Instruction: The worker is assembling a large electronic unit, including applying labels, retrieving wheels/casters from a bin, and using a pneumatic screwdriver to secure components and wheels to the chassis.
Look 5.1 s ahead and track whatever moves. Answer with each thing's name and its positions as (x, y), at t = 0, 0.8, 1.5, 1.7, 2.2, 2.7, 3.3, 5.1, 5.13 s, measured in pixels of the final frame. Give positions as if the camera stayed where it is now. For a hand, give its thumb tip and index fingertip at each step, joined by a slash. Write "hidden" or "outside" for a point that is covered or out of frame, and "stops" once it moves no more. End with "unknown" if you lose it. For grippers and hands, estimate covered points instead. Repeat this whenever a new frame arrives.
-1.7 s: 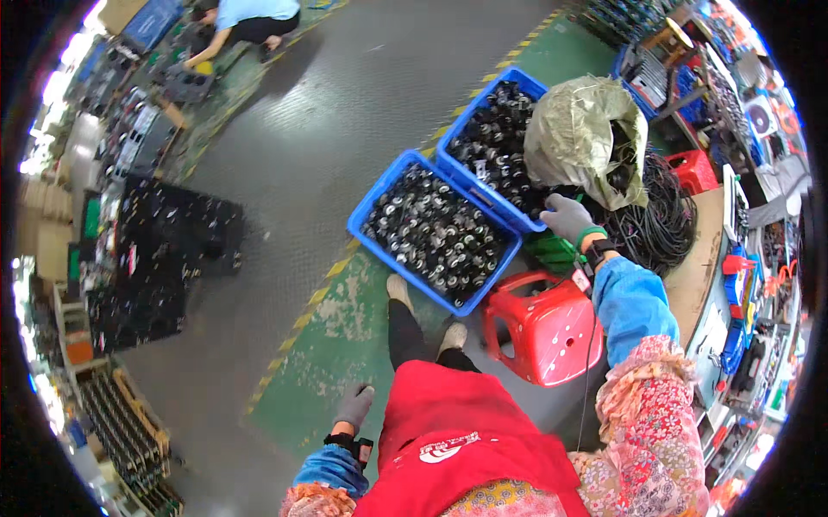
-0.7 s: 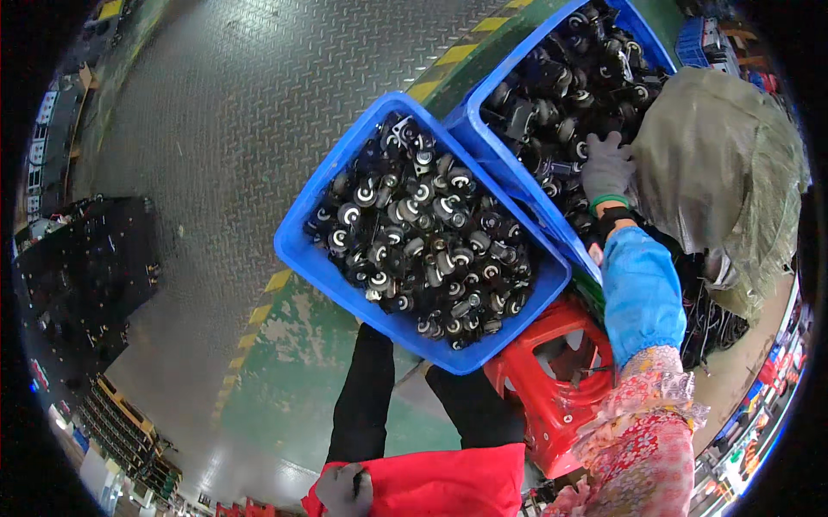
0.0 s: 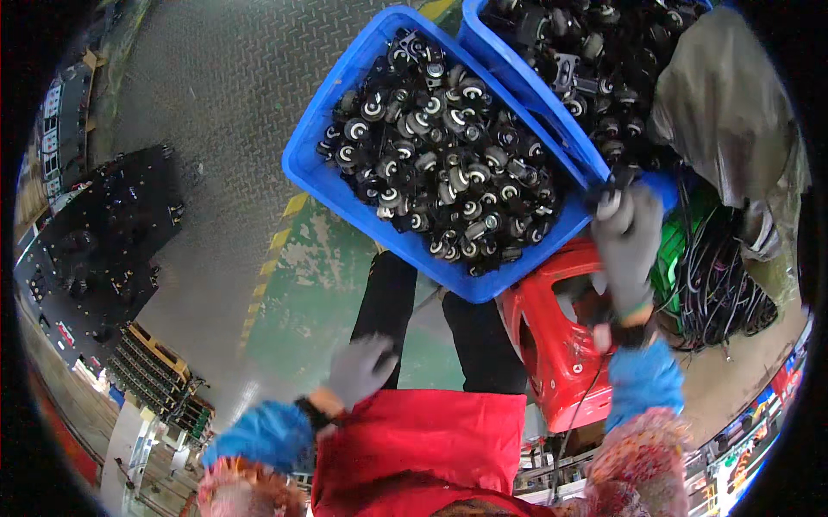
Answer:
caster wheel with black bracket: (608, 200) (452, 370) (471, 431) (494, 464) outside (591, 505) (674, 472) (699, 449) (699, 449)
caster wheel with black bracket: hidden (475, 361) (499, 419) (524, 454) outside (600, 511) (677, 478) (709, 439) (709, 439)
black swivel casters: hidden hidden (444, 333) (458, 439) outside (584, 515) (699, 456) (704, 444) (704, 444)
left hand: (394, 359)/(389, 345) (453, 275)/(459, 255) (444, 336)/(445, 317) (447, 449)/(457, 426) outside/(503, 516) outside/(594, 507) (692, 463)/(697, 455) (782, 361)/(782, 362) (783, 363)/(783, 362)
right hand: (609, 204)/(620, 191) (456, 381)/(457, 361) (476, 430)/(488, 422) (499, 463)/(510, 455) outside/(527, 515) (593, 511)/(597, 506) (675, 478)/(676, 474) (592, 473)/(583, 470) (588, 473)/(580, 469)

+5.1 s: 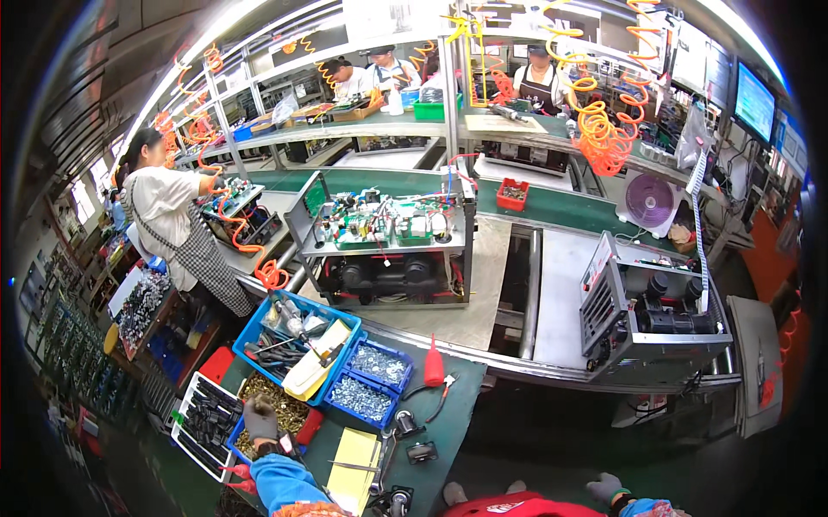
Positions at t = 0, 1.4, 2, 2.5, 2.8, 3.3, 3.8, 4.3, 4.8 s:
pneumatic screwdriver: hidden (754, 376) (718, 408) (645, 463) (639, 467) (648, 467) (651, 460) (661, 457) (657, 454)
left hand: (256, 399)/(256, 394) (668, 411)/(669, 408) (656, 412)/(656, 407) (578, 446)/(582, 440) (575, 442)/(579, 440) (583, 433)/(588, 431) (605, 431)/(603, 430) (609, 430)/(605, 433) (596, 425)/(591, 414)
right hand: (587, 489)/(594, 485) (747, 366)/(752, 363) (726, 412)/(713, 411) (650, 471)/(634, 459) (644, 486)/(632, 456) (655, 484)/(641, 453) (659, 480)/(647, 445) (670, 470)/(649, 449) (665, 461)/(641, 448)

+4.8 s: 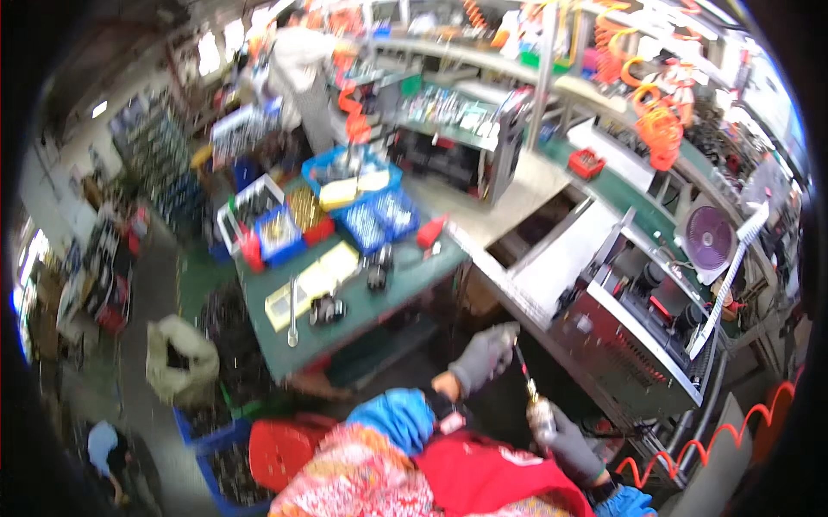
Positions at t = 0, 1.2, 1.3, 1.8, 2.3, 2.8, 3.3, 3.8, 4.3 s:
caster wheel with black bracket: (376, 278) (408, 300) (448, 322) (662, 411) (675, 419) (674, 407) stops
pneumatic screwdriver: (542, 421) (547, 448) (556, 453) (623, 487) (631, 486) (634, 463) (637, 462) (638, 460) (634, 476)
brass screw: hidden (559, 377) (573, 382) (665, 412) (670, 422) (663, 424) hidden hidden hidden
left hand: (509, 336)/(516, 332) (408, 285)/(411, 291) (450, 306)/(453, 315) (653, 414)/(648, 415) (668, 428)/(663, 423) (674, 414)/(669, 406) (672, 415)/(668, 405) (671, 416)/(666, 405) (646, 418)/(650, 406)
right hand: (540, 432)/(536, 405) (542, 455)/(547, 437) (551, 463)/(557, 445) (615, 499)/(627, 474) (625, 498)/(635, 475) (632, 466)/(638, 452) (635, 467)/(636, 454) (635, 465)/(638, 452) (628, 485)/(633, 468)

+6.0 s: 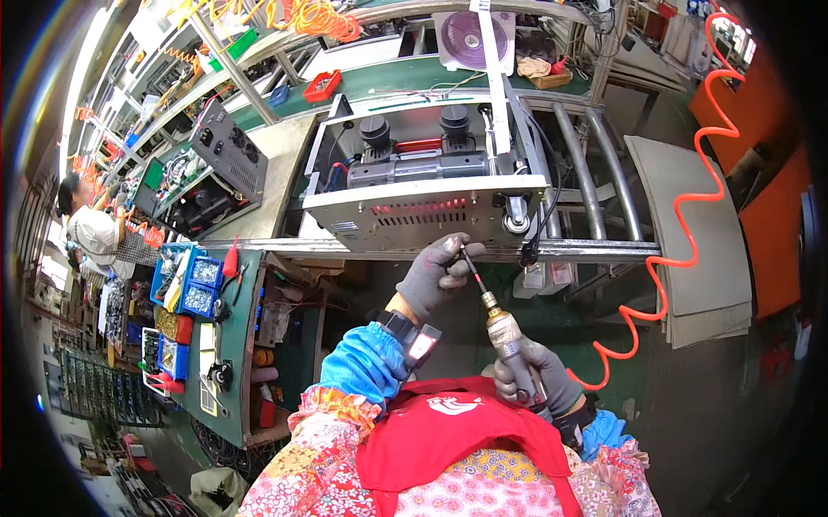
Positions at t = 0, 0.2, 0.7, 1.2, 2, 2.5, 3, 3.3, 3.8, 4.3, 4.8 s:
caster wheel with black bracket: (220, 310) (220, 310) (220, 310) (220, 310) (220, 310) (220, 310) (220, 310) (220, 310) (220, 310) (217, 308) (236, 329)
pneumatic screwdriver: (506, 336) (503, 335) (513, 296) (508, 292) (511, 288) (486, 354) (470, 354) (462, 353) (400, 344) (354, 336) (350, 337)
brass screw: (462, 247) (462, 242) (502, 202) stops
brass screw: hidden hidden hidden hidden hidden hidden (411, 278) (399, 277) (342, 285) (310, 283) (315, 283)
left hand: (455, 239)/(467, 238) (455, 236)/(468, 237) (510, 270)/(512, 294) (508, 276)/(513, 291) (499, 270)/(512, 289) (421, 259)/(426, 265) (401, 269)/(417, 272) (389, 272)/(402, 271) (329, 283)/(348, 279) (221, 301)/(220, 315) (242, 323)/(245, 329)
right hand: (526, 343)/(497, 345) (516, 348)/(493, 331) (504, 308)/(511, 280) (502, 298)/(504, 282) (499, 307)/(509, 279) (479, 382)/(488, 338) (463, 382)/(469, 339) (458, 376)/(459, 339) (423, 332)/(403, 360) (349, 340)/(365, 337) (344, 343)/(359, 338)

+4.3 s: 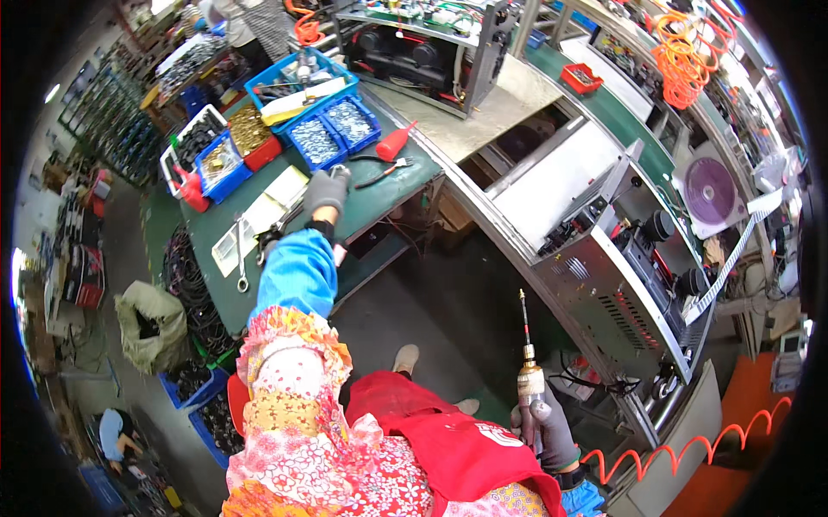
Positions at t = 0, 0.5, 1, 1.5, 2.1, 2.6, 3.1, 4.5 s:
caster wheel with black bracket: (336, 174) (337, 213) (416, 256) (597, 381) (610, 376) stops
pneumatic screwdriver: (530, 386) (519, 379) (519, 389) (573, 444) (591, 423) (591, 420) (589, 421) (556, 451)
brass screw: (521, 293) (515, 291) (520, 295) (612, 373) (628, 374) stops
left hand: (348, 172)/(328, 181) (349, 213)/(342, 217) (419, 242)/(420, 256) (597, 386)/(590, 384) (609, 385)/(605, 373) (608, 383)/(604, 363) (611, 384)/(611, 366) (580, 376)/(574, 383)
right hand: (542, 400)/(525, 385) (525, 392)/(512, 377) (518, 407)/(517, 377) (568, 460)/(573, 431) (585, 431)/(592, 416) (586, 428)/(590, 414) (584, 428)/(589, 415) (549, 462)/(559, 440)

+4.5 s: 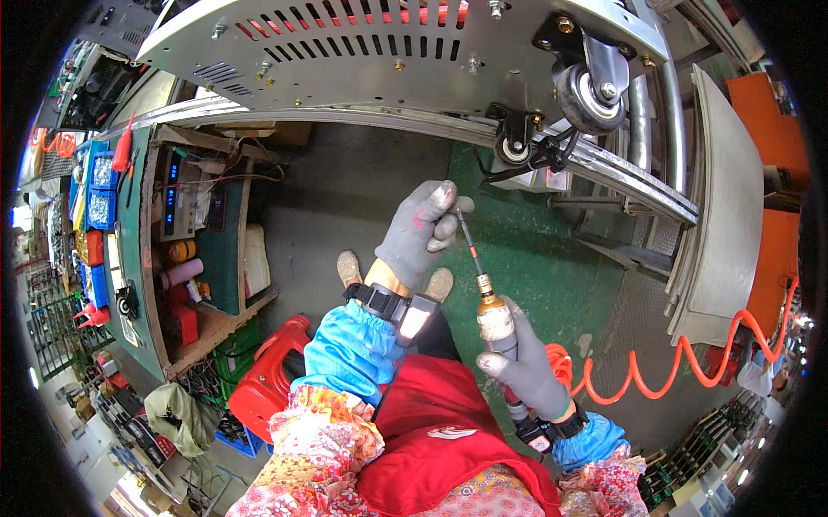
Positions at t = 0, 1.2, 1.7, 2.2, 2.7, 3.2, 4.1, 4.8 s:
pneumatic screwdriver: (497, 327) (481, 318) (482, 314) (487, 271) (488, 239) (487, 236) (401, 362) (256, 340)
left hand: (445, 183)/(451, 198) (436, 185)/(442, 210) (432, 187)/(438, 209) (472, 194)/(471, 232) (488, 228)/(491, 244) (485, 223)/(489, 238) (301, 261)/(310, 255) (169, 275)/(179, 269)
right hand: (481, 359)/(501, 300) (466, 349)/(498, 291) (467, 345)/(497, 286) (474, 296)/(492, 253) (472, 256)/(488, 220) (473, 252)/(490, 219) (396, 402)/(407, 332) (252, 379)/(264, 309)

